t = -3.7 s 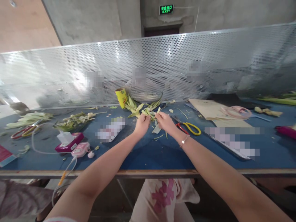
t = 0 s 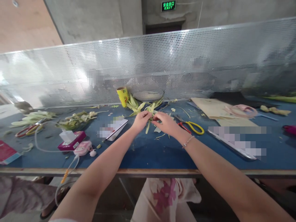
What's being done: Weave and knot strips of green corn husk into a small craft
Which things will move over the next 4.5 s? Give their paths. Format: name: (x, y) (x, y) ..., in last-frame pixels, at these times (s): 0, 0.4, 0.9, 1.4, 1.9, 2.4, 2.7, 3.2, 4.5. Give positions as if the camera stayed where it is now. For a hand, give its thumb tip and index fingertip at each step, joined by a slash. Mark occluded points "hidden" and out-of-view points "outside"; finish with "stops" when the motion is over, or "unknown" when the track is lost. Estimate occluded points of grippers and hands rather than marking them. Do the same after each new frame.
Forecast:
left hand: (153, 113)/(149, 119) (152, 113)/(149, 117) (148, 120)/(149, 120) (151, 119)/(150, 119) (149, 115)/(149, 116) (150, 116)/(151, 116) (151, 116)/(152, 116) (153, 116)/(150, 113) (148, 111)/(148, 116)
right hand: (153, 121)/(155, 122) (154, 120)/(155, 122) (155, 120)/(154, 122) (154, 119)/(153, 122) (160, 112)/(158, 110) (155, 115)/(156, 119) (157, 116)/(155, 119) (157, 119)/(153, 119) (152, 120)/(151, 123)

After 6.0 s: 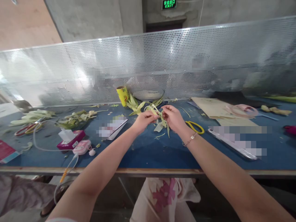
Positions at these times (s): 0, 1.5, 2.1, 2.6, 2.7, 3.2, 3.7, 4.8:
left hand: (159, 117)/(158, 118) (159, 115)/(155, 117) (153, 113)/(151, 115) (154, 114)/(152, 114) (155, 116)/(153, 115) (155, 119)/(155, 119) (154, 115)/(152, 117) (156, 113)/(152, 117)
right hand: (161, 107)/(163, 109) (158, 113)/(162, 112) (162, 116)/(159, 116) (156, 118)/(153, 117) (156, 116)/(155, 116) (156, 114)/(158, 116) (158, 111)/(155, 111) (154, 114)/(158, 117)

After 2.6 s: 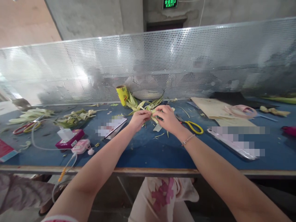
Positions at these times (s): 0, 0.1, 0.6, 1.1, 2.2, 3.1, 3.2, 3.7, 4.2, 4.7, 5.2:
woven green corn husk strips: (153, 114) (153, 114) (154, 113) (153, 113) (153, 113) (157, 119) (157, 119) (155, 117) (155, 117) (158, 117) (158, 116)
left hand: (153, 114)/(151, 114) (154, 116)/(152, 114) (155, 118)/(155, 118) (153, 115)/(151, 116) (156, 113)/(151, 116) (160, 120)/(157, 121) (159, 119)/(156, 120) (157, 118)/(155, 118) (156, 117)/(154, 118) (160, 122)/(157, 119) (160, 122)/(158, 118)
right hand: (155, 118)/(153, 117) (155, 116)/(154, 116) (155, 114)/(158, 116) (157, 111)/(155, 110) (154, 114)/(157, 116) (156, 113)/(157, 116) (155, 114)/(157, 117) (153, 114)/(158, 118) (153, 114)/(158, 120) (156, 109)/(160, 117) (157, 109)/(162, 116)

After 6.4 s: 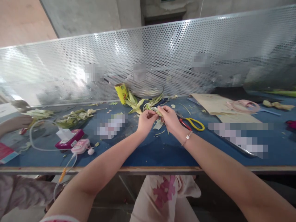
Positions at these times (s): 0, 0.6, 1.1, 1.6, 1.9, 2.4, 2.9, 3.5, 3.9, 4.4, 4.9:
left hand: (159, 115)/(155, 114) (158, 114)/(154, 115) (161, 116)/(156, 113) (162, 118)/(158, 114) (158, 112)/(157, 115) (153, 110)/(152, 116) (158, 112)/(153, 117) (150, 105)/(147, 110) (154, 106)/(153, 114) (151, 107)/(148, 113) (150, 107)/(147, 112)

